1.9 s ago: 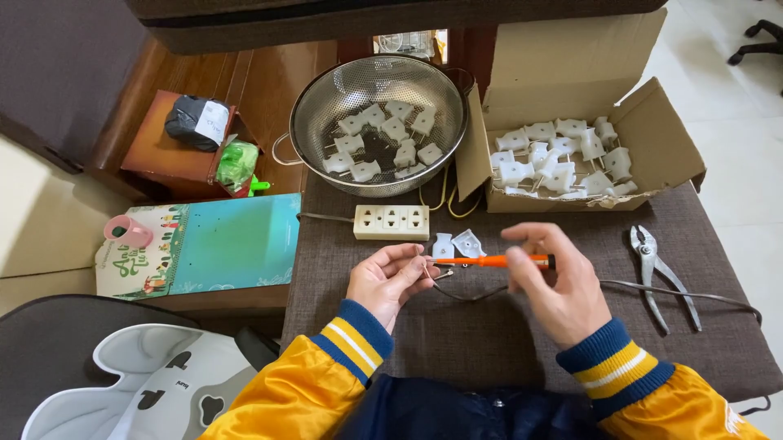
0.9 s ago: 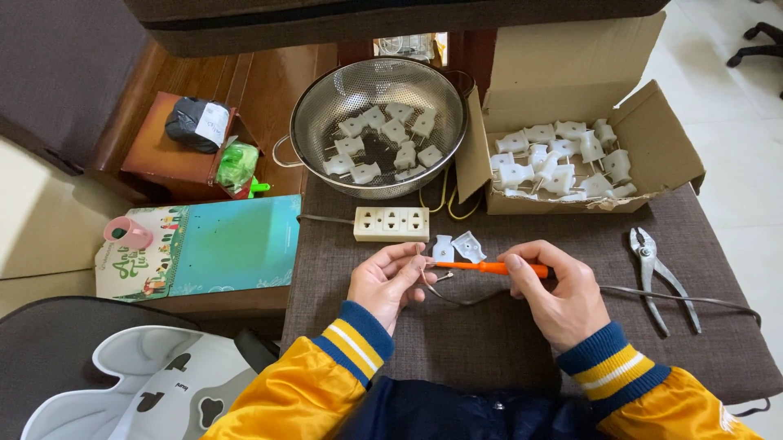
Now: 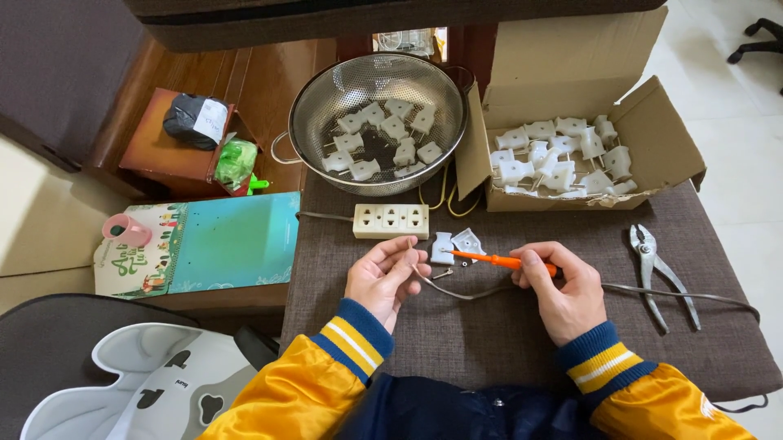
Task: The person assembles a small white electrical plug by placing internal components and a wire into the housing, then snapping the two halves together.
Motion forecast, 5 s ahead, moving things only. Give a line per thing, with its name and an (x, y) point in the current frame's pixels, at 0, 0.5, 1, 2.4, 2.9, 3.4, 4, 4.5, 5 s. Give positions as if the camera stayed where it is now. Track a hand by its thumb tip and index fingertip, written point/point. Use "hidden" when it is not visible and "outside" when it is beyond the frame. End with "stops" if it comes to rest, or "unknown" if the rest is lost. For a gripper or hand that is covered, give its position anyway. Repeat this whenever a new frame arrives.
brass plug pin: (414, 254) (423, 253) (431, 255) (415, 248) (429, 254) (434, 260) stops
left hand: (415, 253)/(415, 240) (424, 253)/(421, 238) (432, 259)/(431, 243) (416, 249)/(416, 239) (427, 252)/(422, 240) (435, 258)/(430, 247) (438, 262)/(433, 251) stops

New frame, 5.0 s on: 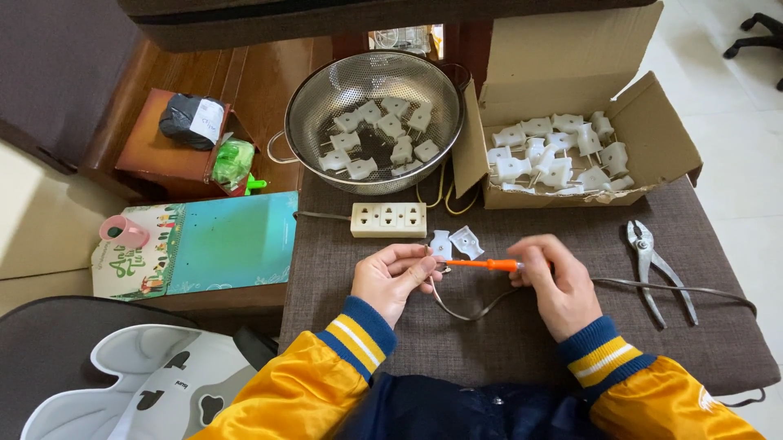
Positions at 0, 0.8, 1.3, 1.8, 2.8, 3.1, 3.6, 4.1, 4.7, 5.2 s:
orange screwdriver: (495, 264) (495, 264) (495, 266) (495, 264) (490, 266) (496, 260) (488, 233) (473, 237) stops
gray electrical cable: (603, 280) (603, 280) (605, 279) (604, 278) (601, 277) (604, 281) (612, 290) (603, 276) (617, 270) (496, 95)
brass plug pin: (434, 258) (436, 258) (435, 259) (436, 258) (433, 258) (427, 252) (428, 250) (411, 244) (383, 240) (389, 248)
left hand: (434, 260)/(431, 251) (437, 262)/(434, 252) (436, 261)/(433, 252) (438, 261)/(435, 251) (435, 261)/(433, 253) (430, 257)/(428, 249) (431, 256)/(429, 250) (414, 251)/(413, 241) (386, 246)/(387, 239) (390, 256)/(393, 252)
right hand: (529, 248)/(513, 250) (517, 259)/(517, 252) (516, 256)/(511, 265) (519, 258)/(515, 253) (501, 261)/(500, 258) (503, 264)/(501, 254) (524, 251)/(516, 228) (495, 276)/(491, 257) (504, 264)/(488, 261) (513, 110)/(501, 89)

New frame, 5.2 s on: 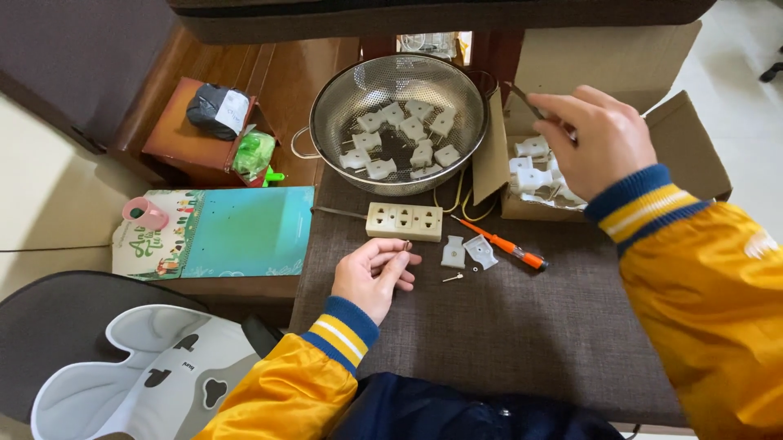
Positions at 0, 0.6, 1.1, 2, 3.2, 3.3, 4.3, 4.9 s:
gray electrical cable: (526, 101) (511, 126) (509, 120) (620, 180) stops
brass plug pin: (406, 247) (410, 249) (412, 250) (425, 258) (437, 274) (440, 276) (442, 275) (434, 258)
left hand: (407, 255)/(410, 251) (411, 256)/(412, 249) (413, 258)/(413, 251) (426, 267)/(427, 250) (434, 280)/(438, 272) (437, 283)/(439, 272) (437, 279)/(440, 272) (430, 266)/(433, 239)
right hand: (543, 118)/(533, 96) (521, 132)/(517, 127) (527, 145)/(529, 140) (467, 274)/(460, 247) (466, 272)/(461, 257) (464, 269)/(461, 257) (475, 257)/(479, 256) (466, 278)/(453, 255)

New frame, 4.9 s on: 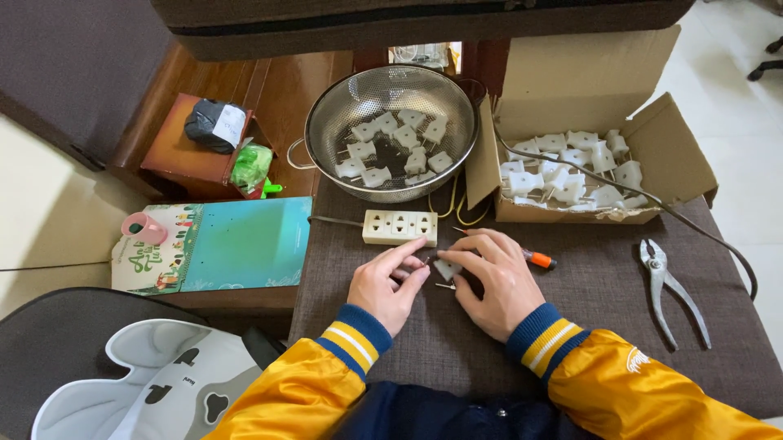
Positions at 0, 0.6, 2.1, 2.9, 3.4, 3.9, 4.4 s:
white plug housing half: (448, 268) (449, 250) (447, 265) (447, 263) (435, 256) (430, 255) (445, 274)
brass plug pin: (428, 262) (430, 262) (431, 262) (427, 259) (412, 250) (406, 246) (424, 260)
brass plug pin: (445, 286) (445, 286) (445, 286) (445, 286) (445, 286) (449, 270) (470, 250)
left hand: (424, 270)/(426, 243) (427, 266)/(425, 263) (438, 267)/(436, 259) (435, 265)/(435, 251) (420, 255)/(421, 240) (414, 254)/(410, 238) (429, 267)/(428, 250)
right hand: (461, 280)/(446, 258) (468, 257)/(459, 245) (458, 268)/(453, 253) (457, 267)/(453, 252) (457, 277)/(453, 264) (452, 271)/(453, 268) (482, 247)/(467, 235)

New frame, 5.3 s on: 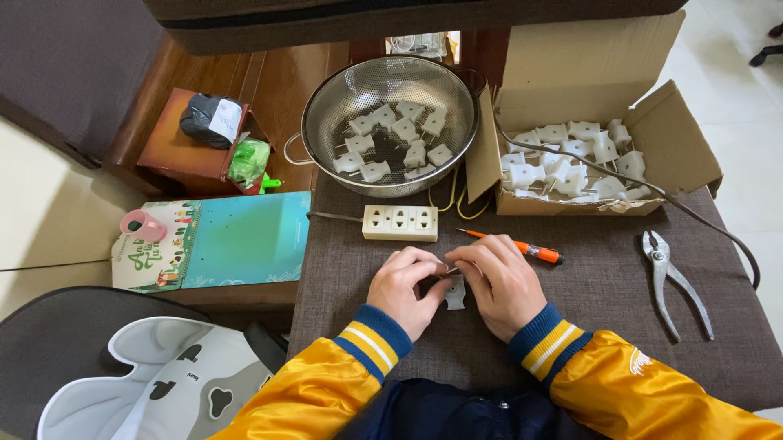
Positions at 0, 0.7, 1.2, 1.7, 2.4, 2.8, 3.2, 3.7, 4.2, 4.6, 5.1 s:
brass plug pin: (443, 273) (443, 268) (441, 266) (445, 268) (443, 269) (441, 268) (440, 271) (439, 274) (432, 262) (430, 259) (440, 266)
brass plug pin: (454, 270) (452, 268) (450, 264) (452, 267) (454, 264) (449, 267) (457, 250) (466, 243) stops
left hand: (447, 280)/(446, 273) (447, 273)/(446, 270) (444, 270)/(443, 266) (448, 275)/(446, 269) (443, 275)/(443, 270) (440, 269)/(439, 263) (434, 262)/(421, 249) (438, 279)/(436, 273) (432, 269)/(436, 257) (434, 270)/(426, 249) (440, 274)/(437, 266)
right hand: (459, 259)/(452, 258) (455, 264)/(449, 255) (457, 266)/(454, 262) (458, 266)/(451, 269) (455, 269)/(449, 253) (454, 273)/(450, 264) (467, 257)/(462, 249) (476, 252)/(470, 243) stops

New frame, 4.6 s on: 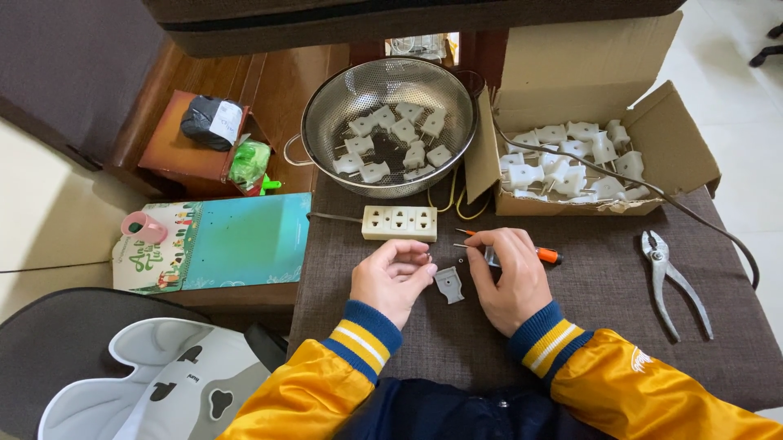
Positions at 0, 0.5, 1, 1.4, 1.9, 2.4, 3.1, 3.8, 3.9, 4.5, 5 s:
brass plug pin: (429, 259) (439, 266) (447, 272) (444, 271) (439, 264) (436, 260) stops
brass plug pin: (464, 246) (463, 247) (464, 247) (464, 246) (450, 263) stops
left hand: (433, 270)/(425, 249) (439, 274)/(436, 266) (439, 279)/(442, 271) (441, 276)/(440, 274) (439, 269)/(443, 260) stops
right hand: (473, 252)/(469, 246) (474, 250)/(468, 246) (474, 250)/(469, 245) (473, 252)/(463, 242) (462, 265)/(451, 259) (456, 270)/(446, 257) (457, 267)/(452, 266) (456, 265)/(450, 266) (456, 264)/(449, 264) (453, 271)/(450, 262) (453, 272)/(448, 263)

